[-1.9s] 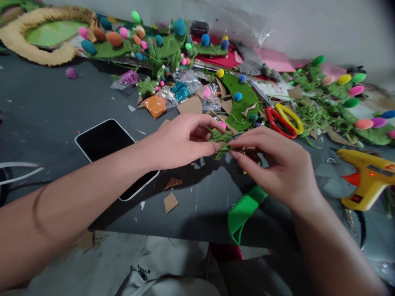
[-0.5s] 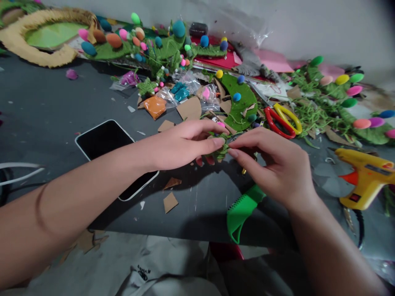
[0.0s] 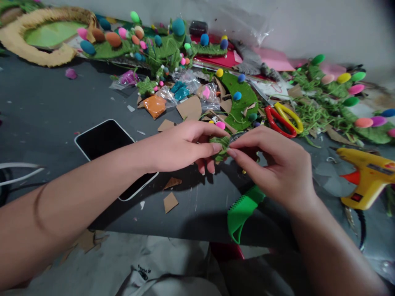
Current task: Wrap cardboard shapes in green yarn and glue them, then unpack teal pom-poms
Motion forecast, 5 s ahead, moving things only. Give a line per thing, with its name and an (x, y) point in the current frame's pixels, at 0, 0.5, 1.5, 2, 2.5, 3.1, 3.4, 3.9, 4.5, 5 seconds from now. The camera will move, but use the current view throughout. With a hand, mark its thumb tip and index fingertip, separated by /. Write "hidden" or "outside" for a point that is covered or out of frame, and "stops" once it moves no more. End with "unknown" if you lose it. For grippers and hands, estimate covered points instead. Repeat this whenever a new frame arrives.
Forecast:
left hand: (225, 148)/(234, 140) (225, 151)/(233, 140) (222, 147)/(233, 136) (219, 158)/(235, 138) (221, 160)/(236, 140) (223, 155)/(235, 139) (223, 154)/(234, 136) (227, 152)/(236, 138) (223, 147)/(231, 136) (223, 145)/(231, 135)
right hand: (232, 153)/(231, 152) (232, 152)/(231, 153) (236, 153)/(227, 148) (235, 155)/(226, 152) (235, 154)/(227, 153) (237, 155)/(227, 153) (237, 158)/(229, 148) (237, 160)/(227, 153) (240, 156)/(232, 146) (239, 155)/(225, 151)

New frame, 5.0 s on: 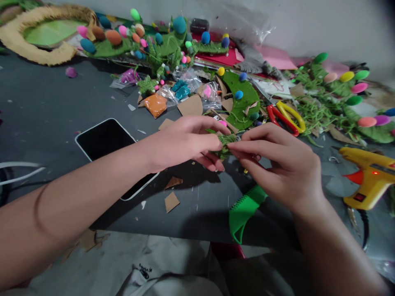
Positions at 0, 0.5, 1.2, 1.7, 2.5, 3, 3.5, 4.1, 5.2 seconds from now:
small cardboard shape wrapped in green yarn: (225, 144) (223, 143) (223, 143) (224, 143) (225, 143) (225, 144) (224, 145) (221, 136) (211, 130)
scissors with red and yellow handles: (281, 113) (281, 113) (281, 113) (281, 113) (281, 113) (281, 113) (281, 113) (282, 115) (299, 170)
left hand: (225, 144)/(233, 134) (228, 145)/(233, 137) (223, 154)/(234, 139) (224, 151)/(234, 138) (225, 145)/(232, 136) (229, 154)/(234, 140) (228, 154)/(235, 142) (217, 144)/(226, 128) (205, 135)/(210, 128)
right hand: (241, 154)/(227, 150) (237, 153)/(227, 145) (236, 153)/(224, 146) (237, 154)/(226, 147) (240, 154)/(234, 150) (239, 153)/(234, 153) (239, 153)/(230, 152) (288, 121)/(290, 111) (298, 185)/(312, 171)

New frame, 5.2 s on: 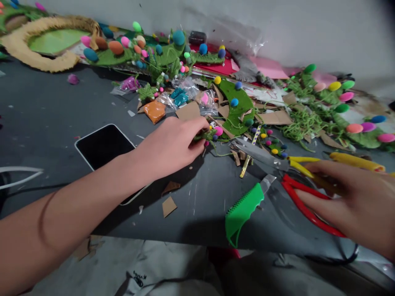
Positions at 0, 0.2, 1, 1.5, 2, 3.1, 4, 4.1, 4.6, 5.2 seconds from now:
small cardboard shape wrapped in green yarn: (207, 136) (209, 137) (218, 138) (223, 147) (223, 144) (223, 147) (226, 146) (227, 147) (227, 152) (229, 156)
scissors with red and yellow handles: (291, 174) (280, 177) (307, 147) (280, 121) (285, 122) stops
yellow hot glue gun: (358, 163) (358, 163) (358, 163) (358, 163) (358, 163) (358, 163) (358, 163) (358, 163) (390, 180) (306, 191)
left hand: (202, 141)/(207, 134) (202, 140)/(207, 133) (218, 147)/(218, 136) (224, 152)/(222, 142) (226, 150)/(225, 141) (227, 150)/(224, 142) (227, 147)/(224, 140) (226, 148)/(223, 140) (231, 153)/(226, 144) (233, 159)/(229, 150)
right hand: (292, 189)/(305, 175) (281, 195)/(294, 177) (300, 155)/(313, 153) (281, 123)/(287, 118) (235, 156)/(235, 146) (234, 161)/(225, 153) unknown

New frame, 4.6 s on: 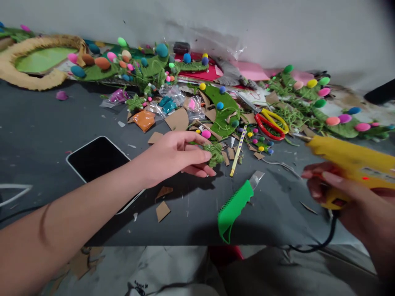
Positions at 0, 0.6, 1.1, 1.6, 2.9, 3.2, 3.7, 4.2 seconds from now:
small cardboard shape wrapped in green yarn: (214, 154) (215, 158) (215, 158) (215, 157) (195, 130) (198, 138) (205, 147) (212, 158)
yellow hot glue gun: (357, 167) (284, 184) (281, 182) (280, 181) (263, 174) (248, 165) (253, 167) (253, 166)
left hand: (216, 154)/(212, 146) (219, 160)/(215, 152) (219, 159)/(215, 151) (219, 158)/(214, 150) (194, 131)/(189, 128) (197, 140)/(197, 133) (202, 149)/(204, 140) (209, 160)/(211, 150)
right hand: (320, 171)/(319, 170) (256, 193)/(253, 192) (254, 193)/(247, 191) (255, 192)/(248, 192) (252, 181)/(250, 184) (238, 175)/(234, 173) (255, 183)/(251, 166) (248, 200)/(243, 188)

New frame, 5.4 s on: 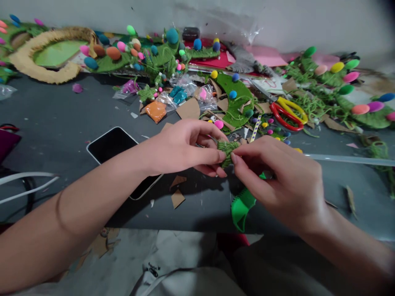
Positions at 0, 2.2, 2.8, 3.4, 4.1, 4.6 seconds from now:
left hand: (229, 156)/(230, 147) (222, 157)/(223, 143) (224, 155)/(231, 145) (223, 153)/(227, 143) stops
right hand: (239, 159)/(232, 160) (268, 150)/(262, 150) (241, 162)/(229, 160) (243, 164)/(234, 165) (233, 177)/(226, 151) (237, 175)/(229, 147)

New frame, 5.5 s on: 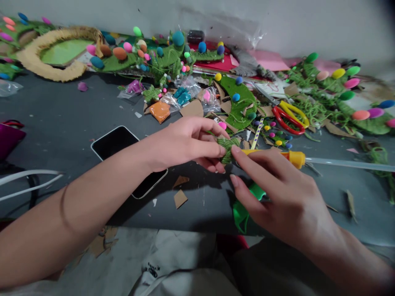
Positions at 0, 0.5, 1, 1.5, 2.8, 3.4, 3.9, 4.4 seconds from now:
left hand: (228, 151)/(231, 141) (228, 151)/(232, 141) (229, 151)/(232, 142) (229, 151)/(232, 142) (229, 151)/(231, 142) (227, 154)/(231, 143) (226, 162)/(229, 148) (237, 167)/(231, 152)
right hand: (239, 180)/(232, 150) (242, 178)/(239, 145) (240, 180)/(237, 142) (236, 180)/(232, 145) (240, 179)/(240, 140) (238, 174)/(245, 188) (239, 168)/(238, 175) (238, 167)/(240, 182)

